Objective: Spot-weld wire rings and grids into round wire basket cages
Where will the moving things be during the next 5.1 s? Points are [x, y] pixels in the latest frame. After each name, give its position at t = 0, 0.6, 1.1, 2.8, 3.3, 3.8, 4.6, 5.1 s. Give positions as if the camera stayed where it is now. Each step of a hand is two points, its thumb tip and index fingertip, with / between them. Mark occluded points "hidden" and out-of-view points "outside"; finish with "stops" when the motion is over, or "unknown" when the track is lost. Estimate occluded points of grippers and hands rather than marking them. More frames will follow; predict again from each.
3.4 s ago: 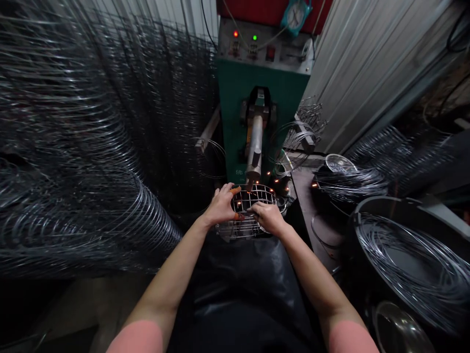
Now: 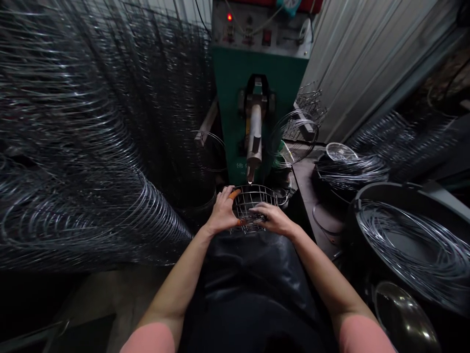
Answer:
round wire basket cage: [251, 208] [251, 200] [250, 195] [247, 185] [247, 194] [246, 213] [251, 212] [247, 208]
bunch of short wire pieces: [256, 210] [255, 201] [254, 190] hidden hidden hidden [261, 215] [254, 213]
left hand: [245, 221]/[240, 190] [245, 211]/[239, 182] [245, 202]/[238, 176] [237, 201]/[217, 172] [236, 205]/[222, 180] [239, 229]/[230, 195] [248, 226]/[244, 192] [244, 219]/[241, 189]
right hand: [256, 219]/[247, 211] [254, 206]/[247, 204] [254, 196]/[248, 193] unknown

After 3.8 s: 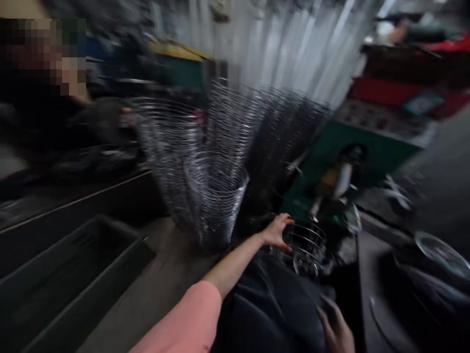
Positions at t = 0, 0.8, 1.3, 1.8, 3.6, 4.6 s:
round wire basket cage: [303, 245] [309, 247] [304, 242] [306, 237] [305, 225] [302, 224]
bunch of short wire pieces: hidden [319, 255] [310, 250] [312, 240] [325, 297] [295, 314]
left hand: [290, 254]/[294, 222] [301, 257]/[309, 226] [298, 250]/[305, 223] [300, 242]/[306, 217] [305, 225]/[303, 203] [281, 280]/[281, 266]

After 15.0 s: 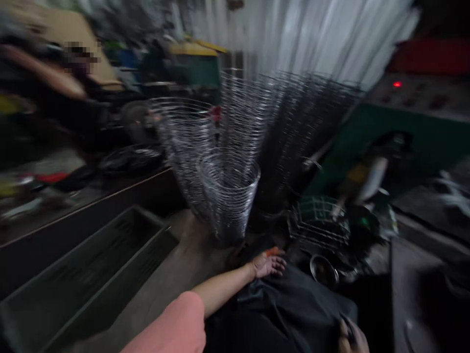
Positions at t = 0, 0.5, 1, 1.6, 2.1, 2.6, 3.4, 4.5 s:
round wire basket cage: [319, 223] [319, 225] [318, 224] [310, 251] [315, 254] [320, 248] [322, 240] [322, 227]
bunch of short wire pieces: [347, 327] [348, 332] [346, 331] [327, 283] [324, 266] [325, 258] [329, 244] [342, 325]
left hand: [277, 247]/[284, 254] [303, 231]/[294, 204] [304, 230]/[296, 207] [297, 258]/[301, 224] [311, 267]/[320, 234] [313, 257]/[323, 229] [319, 242]/[327, 217] [326, 229]/[328, 206]
right hand: [342, 322]/[339, 315] [344, 330]/[341, 321] [343, 327]/[339, 317] [326, 295]/[315, 287] [317, 268]/[314, 258] [324, 265]/[317, 256] [328, 246]/[323, 240] [344, 319]/[346, 322]

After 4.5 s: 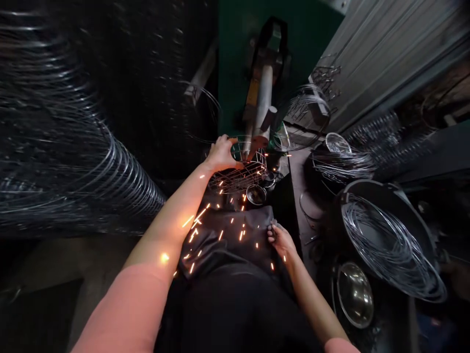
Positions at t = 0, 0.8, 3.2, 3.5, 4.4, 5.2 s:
round wire basket cage: [239, 169] [237, 170] [243, 191] [241, 207] [244, 193] [244, 185]
bunch of short wire pieces: [272, 229] [280, 245] hidden [273, 246] [249, 198] [250, 184]
left hand: [243, 169]/[238, 143] [244, 172]/[236, 141] [226, 199]/[215, 167] [227, 218]/[222, 182] [236, 203]/[236, 171] [239, 188]/[240, 160]
right hand: [272, 226]/[273, 225] [278, 239]/[278, 239] unknown

